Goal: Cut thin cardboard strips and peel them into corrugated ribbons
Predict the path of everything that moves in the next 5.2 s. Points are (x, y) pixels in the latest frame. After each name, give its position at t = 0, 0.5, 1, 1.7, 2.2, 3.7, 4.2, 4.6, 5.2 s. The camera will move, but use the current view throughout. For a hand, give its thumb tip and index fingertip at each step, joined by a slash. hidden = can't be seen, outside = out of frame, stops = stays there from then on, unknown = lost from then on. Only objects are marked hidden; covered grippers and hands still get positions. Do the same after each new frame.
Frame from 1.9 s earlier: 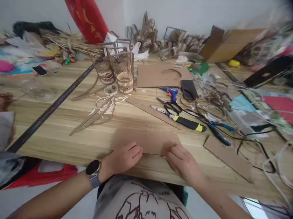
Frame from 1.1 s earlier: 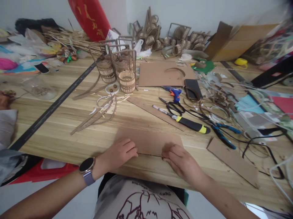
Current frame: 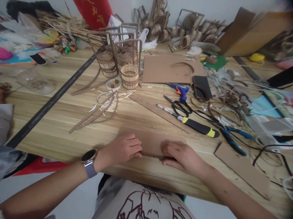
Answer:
rectangular cardboard piece: (151, 144) (151, 140) (153, 141) (158, 146) (158, 146) (150, 136) (149, 135) (147, 136) (145, 137)
thin cardboard strip: (152, 156) (151, 153) (153, 155) (158, 158) (158, 158) (154, 149) (152, 147) stops
black and yellow utility knife: (198, 127) (198, 127) (198, 127) (199, 126) (202, 153) (191, 155) (191, 154) (188, 143) (188, 146)
left hand: (143, 154)/(139, 151) (142, 148)/(143, 145) (144, 146)/(148, 131) (154, 151)/(158, 138) (147, 151)/(151, 138) (148, 152)/(162, 149) (149, 149)/(161, 145) (149, 147)/(159, 140) (150, 146)/(159, 139)
right hand: (163, 162)/(166, 157) (161, 155)/(162, 145) (165, 145)/(162, 144) (198, 127)/(195, 122) (204, 153)/(194, 156) (198, 161)/(189, 147) (196, 161)/(186, 146) (191, 147)/(183, 136) (190, 155)/(184, 141)

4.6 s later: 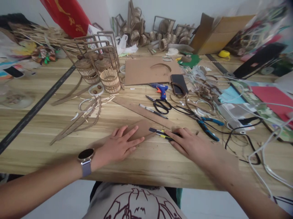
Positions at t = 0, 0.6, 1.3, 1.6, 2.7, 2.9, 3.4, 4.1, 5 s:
rectangular cardboard piece: (128, 136) (126, 137) (123, 144) (124, 144) (119, 132) (120, 132) (117, 140) (117, 144) (118, 144)
thin cardboard strip: (134, 145) (132, 147) (130, 152) (130, 151) (127, 140) (127, 139) (124, 148) (124, 151) (124, 151)
black and yellow utility knife: (168, 137) (170, 140) (167, 136) (166, 138) (158, 122) (157, 122) (157, 130) (158, 136) (154, 144)
left hand: (134, 146)/(143, 138) (135, 145)/(143, 137) (134, 146)/(143, 137) (135, 146)/(143, 137) (136, 131)/(141, 122) (135, 131)/(140, 122) (134, 139)/(140, 129) (134, 141)/(139, 130) (135, 142)/(137, 127)
right hand: (172, 140)/(165, 131) (171, 148)/(166, 136) (168, 141)/(162, 132) (167, 143)/(162, 133) (159, 126)/(153, 118) (158, 125)/(154, 118) (158, 133)/(153, 126) (160, 139)/(154, 131) (156, 147)/(150, 139)

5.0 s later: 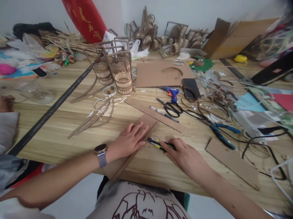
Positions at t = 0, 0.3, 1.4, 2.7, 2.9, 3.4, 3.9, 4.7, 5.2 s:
rectangular cardboard piece: (130, 144) (128, 144) (128, 145) (127, 138) stops
thin cardboard strip: (136, 151) (135, 151) (135, 150) (133, 144) stops
black and yellow utility knife: (165, 146) (164, 146) (160, 153) (153, 138) (153, 140) (151, 144) (150, 151) (143, 166) (143, 172)
left hand: (145, 143)/(147, 128) (143, 148)/(150, 134) (141, 155)/(152, 132) unknown
right hand: (166, 150)/(159, 141) (167, 151)/(161, 141) (162, 156)/(156, 147) (155, 141)/(149, 134) (156, 143)/(149, 135) (156, 146)/(149, 140) (157, 153)/(147, 145) (154, 169)/(141, 161) (149, 173)/(139, 166)

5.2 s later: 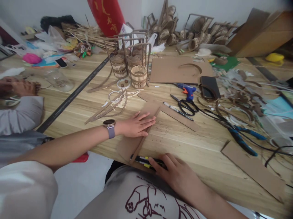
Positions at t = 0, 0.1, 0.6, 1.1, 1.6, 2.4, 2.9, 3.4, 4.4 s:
thin cardboard strip: (144, 136) (144, 136) (144, 136) (148, 135) (165, 113) (169, 114) (165, 114) (169, 122) (170, 125)
black and yellow utility knife: (154, 163) (152, 163) (157, 172) (191, 131) (209, 141) (209, 141) (198, 136) (179, 138) (183, 136)
left hand: (148, 134)/(155, 122) (147, 134)/(155, 122) (147, 134)/(155, 122) (140, 141)/(136, 144) (161, 127)/(156, 130) (165, 123)/(167, 123) (161, 123)/(165, 120) (164, 132)/(171, 124) (163, 137)/(174, 130)
right hand: (159, 166)/(149, 158) (158, 166)/(148, 158) (163, 174)/(152, 166) (192, 135)/(191, 124) (166, 123)/(164, 123) (175, 116)/(172, 118) (197, 138)/(199, 136) (168, 140)/(172, 134) (173, 137)/(178, 133)

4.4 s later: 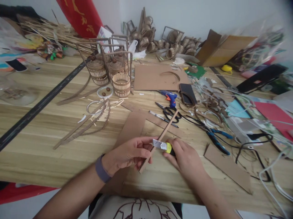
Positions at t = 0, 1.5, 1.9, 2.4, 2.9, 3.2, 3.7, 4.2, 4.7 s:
thin cardboard strip: (159, 141) (153, 148) (153, 149) (154, 152) (153, 155) (154, 156) (152, 160) (146, 160) (147, 159)
black and yellow utility knife: (172, 150) (168, 151) (171, 151) (185, 143) (176, 154) (180, 153) (179, 157) (172, 157) (174, 156)
left hand: (153, 157)/(163, 144) (158, 154)/(158, 152) (158, 157)/(161, 152) (156, 163)/(164, 148) (157, 168)/(165, 148) (156, 171)/(165, 148) (152, 175)/(165, 152) (157, 163)/(163, 152) (156, 162)/(164, 155)
right hand: (162, 152)/(166, 145) (159, 152)/(163, 148) (162, 151)/(167, 147) (176, 142)/(179, 139) (168, 155)/(171, 150) (171, 153)/(175, 149) (169, 158)/(172, 152) (164, 159)/(168, 153) (165, 158)/(169, 151)

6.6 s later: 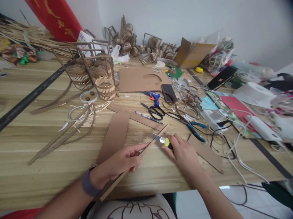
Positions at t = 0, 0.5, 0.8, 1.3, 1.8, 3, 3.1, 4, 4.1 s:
thin cardboard strip: (136, 159) (137, 161) (136, 154) (141, 139) (153, 129) (129, 114) stops
black and yellow utility knife: (170, 145) (189, 136) (181, 135) (184, 141) stops
left hand: (143, 161)/(152, 144) (143, 166)/(153, 148) (145, 152)/(147, 142) (147, 145)/(145, 152) (149, 148)/(144, 150) (138, 134)/(138, 136) (138, 133)/(138, 136) stops
right hand: (162, 145)/(167, 142) (182, 134)/(185, 137) (174, 133)/(178, 133) (141, 135)/(144, 141) (157, 119)/(151, 121) (141, 136)/(140, 138) (141, 140)/(138, 143) (140, 142)/(139, 145) (140, 141)/(138, 145)

